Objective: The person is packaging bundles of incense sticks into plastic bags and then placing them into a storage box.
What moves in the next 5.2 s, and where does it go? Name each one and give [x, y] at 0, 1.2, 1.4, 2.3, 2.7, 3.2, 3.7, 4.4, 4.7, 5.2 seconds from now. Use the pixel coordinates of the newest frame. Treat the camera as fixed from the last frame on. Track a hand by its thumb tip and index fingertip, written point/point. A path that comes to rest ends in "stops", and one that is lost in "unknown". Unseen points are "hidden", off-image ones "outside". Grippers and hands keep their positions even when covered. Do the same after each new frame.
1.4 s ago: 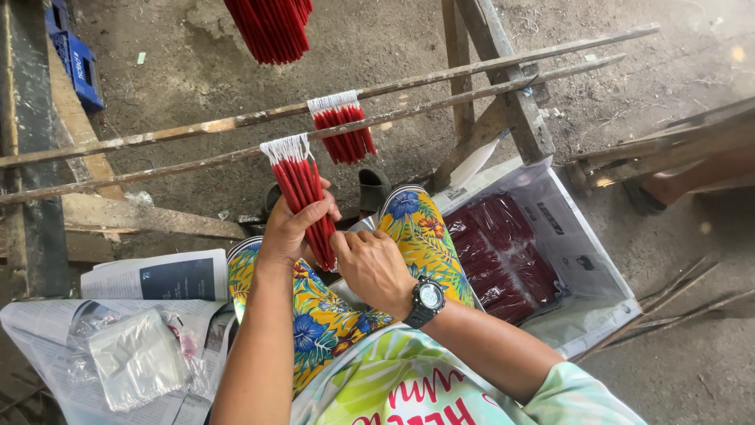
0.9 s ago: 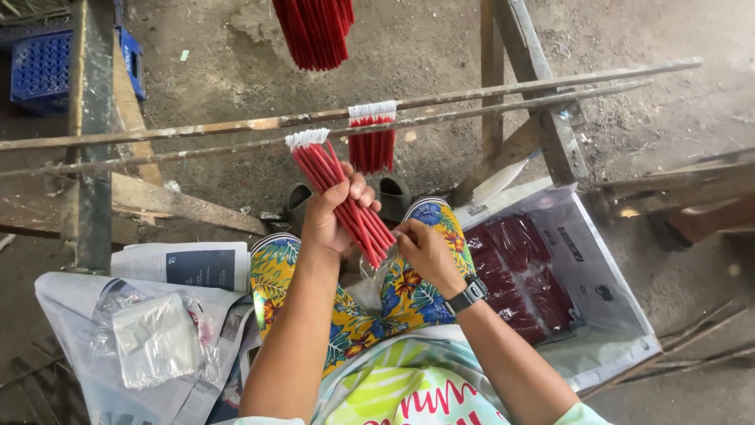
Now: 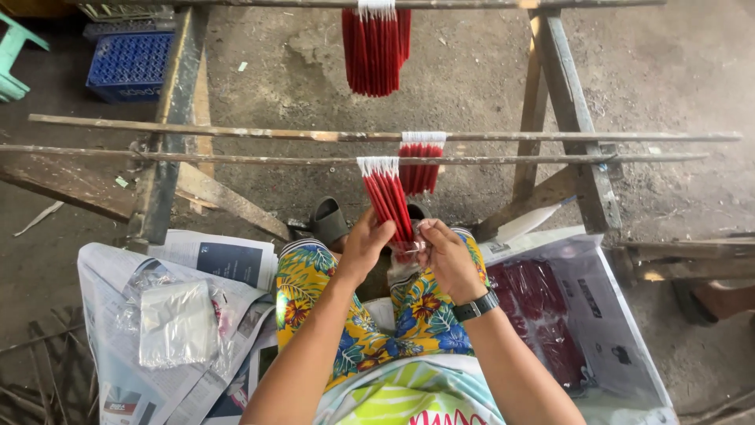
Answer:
bundle of red sticks with white ends: [387, 201] [373, 192] [376, 195] [426, 197] [430, 189] [431, 198] stops
bundle of red sticks with white ends: [420, 165] [420, 165] [420, 165] [365, 201] [372, 213] [375, 217] [371, 221] [380, 223] [378, 217] [385, 209]
clear plastic bag: [408, 250] [375, 229] [380, 214] [418, 216] [422, 204] [425, 222] stops
long thin wooden rod: [383, 136] [383, 136] [383, 136] [348, 154] [344, 157] [358, 162] stops
left hand: [398, 221]/[395, 210] [367, 208]/[371, 209] [357, 181]/[358, 175] [410, 177]/[398, 177] [390, 234]/[388, 223] [393, 241]/[398, 223] [392, 242]/[398, 223] [392, 229]/[407, 211] [371, 206]/[406, 209] [408, 220]/[408, 211]
right hand: [424, 226]/[418, 227] [383, 225]/[378, 202] [389, 225]/[392, 218] [422, 233]/[425, 233] [416, 234]/[420, 234] [421, 255]/[415, 241] [417, 265]/[413, 251] [410, 265]/[413, 265] [415, 264]/[413, 254] [418, 265]/[417, 249]

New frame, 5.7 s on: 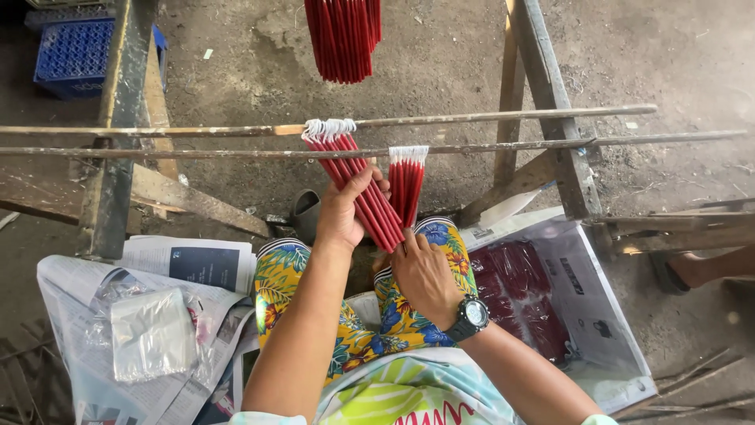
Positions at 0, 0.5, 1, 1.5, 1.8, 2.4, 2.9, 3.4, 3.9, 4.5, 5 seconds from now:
bundle of red sticks with white ends: [406, 187] [405, 179] [407, 181] [408, 183] [413, 188] [409, 192] [415, 190] [404, 174] [396, 226] hidden hidden
bundle of red sticks with white ends: [356, 187] [354, 178] [352, 176] [356, 179] [366, 180] [364, 182] [386, 189] [378, 189] [359, 229] hidden hidden
clear plastic bag: [406, 215] [406, 207] [408, 208] [408, 209] [410, 215] [405, 219] [401, 221] [381, 202] [378, 240] [383, 351] [386, 405]
long thin wooden rod: [377, 152] [377, 152] [377, 152] [377, 152] [377, 152] [377, 152] [377, 152] [358, 154] [343, 160] [304, 364] [252, 364]
long thin wooden rod: [313, 128] [300, 136] [297, 134] [294, 136] [307, 136] [305, 138] [332, 148] [324, 150] [311, 161] [276, 383] [228, 369]
left hand: [372, 169]/[378, 175] [370, 161]/[359, 163] [370, 162]/[357, 161] [371, 166]/[351, 160] [392, 171]/[356, 157] [387, 173]/[365, 161] [392, 195]/[387, 175] [328, 164]/[321, 152] [285, 183]/[275, 188] outside outside/[140, 421]
right hand: [397, 260]/[399, 246] [391, 262]/[393, 232] [397, 266]/[382, 245] [401, 266]/[389, 253] [385, 276]/[385, 263] [394, 282]/[387, 262] [392, 269]/[388, 257] [400, 195]/[390, 187] [425, 267]/[401, 252] outside/[326, 404] [388, 352]/[389, 338]

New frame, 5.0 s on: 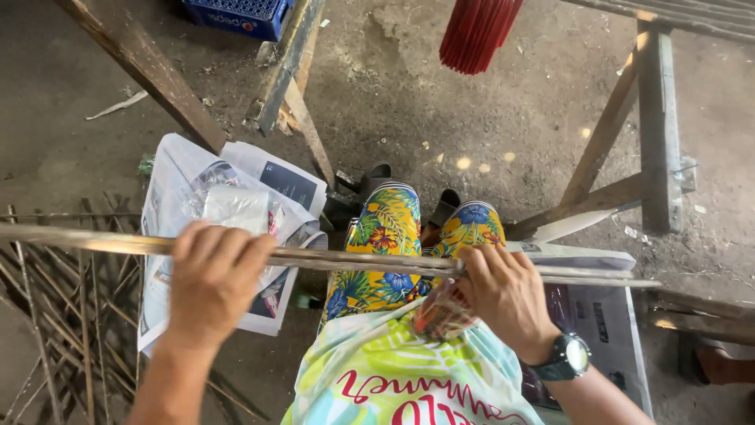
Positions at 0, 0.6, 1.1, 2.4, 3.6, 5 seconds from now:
clear plastic bag: [444, 313] [445, 314] [462, 304] [473, 283] [544, 374] [556, 359]
long thin wooden rod: [319, 263] [210, 320] [63, 233] hidden hidden hidden
long thin wooden rod: [307, 254] [194, 306] [16, 246] hidden hidden hidden
right hand: [457, 272]/[463, 261] [466, 283]/[465, 269] [491, 268]/[489, 268] [509, 295]/[491, 260] [573, 382]/[562, 377] [555, 357]/[557, 357]

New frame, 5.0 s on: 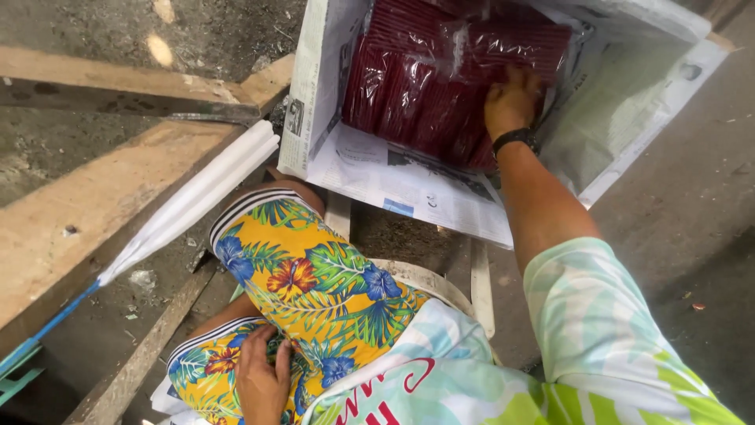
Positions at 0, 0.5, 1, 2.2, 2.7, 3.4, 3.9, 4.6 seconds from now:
clear plastic bag: [513, 50] [488, 55] [484, 54] [420, 70] [414, 76] [377, 86] [376, 86] [373, 105]
left hand: [283, 343]/[274, 328] [285, 342]/[269, 326] [280, 348]/[275, 340] [283, 345]/[271, 329] [281, 353]/[277, 347] [286, 343]/[272, 325] [285, 343]/[271, 324] [290, 343]/[282, 333]
right hand: [500, 87]/[505, 70] [526, 86]/[520, 81] [537, 68]/[534, 65] [553, 55]/[550, 53] [444, 48]/[451, 43] [387, 96]/[389, 82] [403, 86]/[399, 81] [402, 111]/[404, 117]

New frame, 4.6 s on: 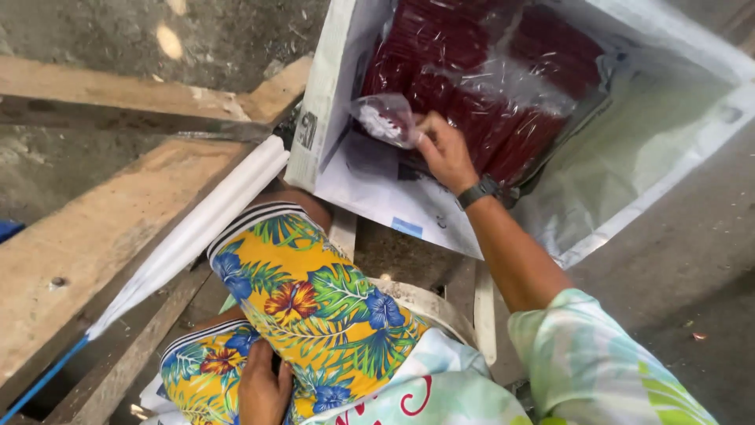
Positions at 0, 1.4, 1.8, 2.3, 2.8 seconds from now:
clear plastic bag: [387, 118] [552, 79] [555, 66] stops
right hand: [418, 130]/[420, 137] [558, 112]/[556, 102] [574, 94]/[583, 80] [582, 86]/[626, 66] [540, 110]/[562, 91]

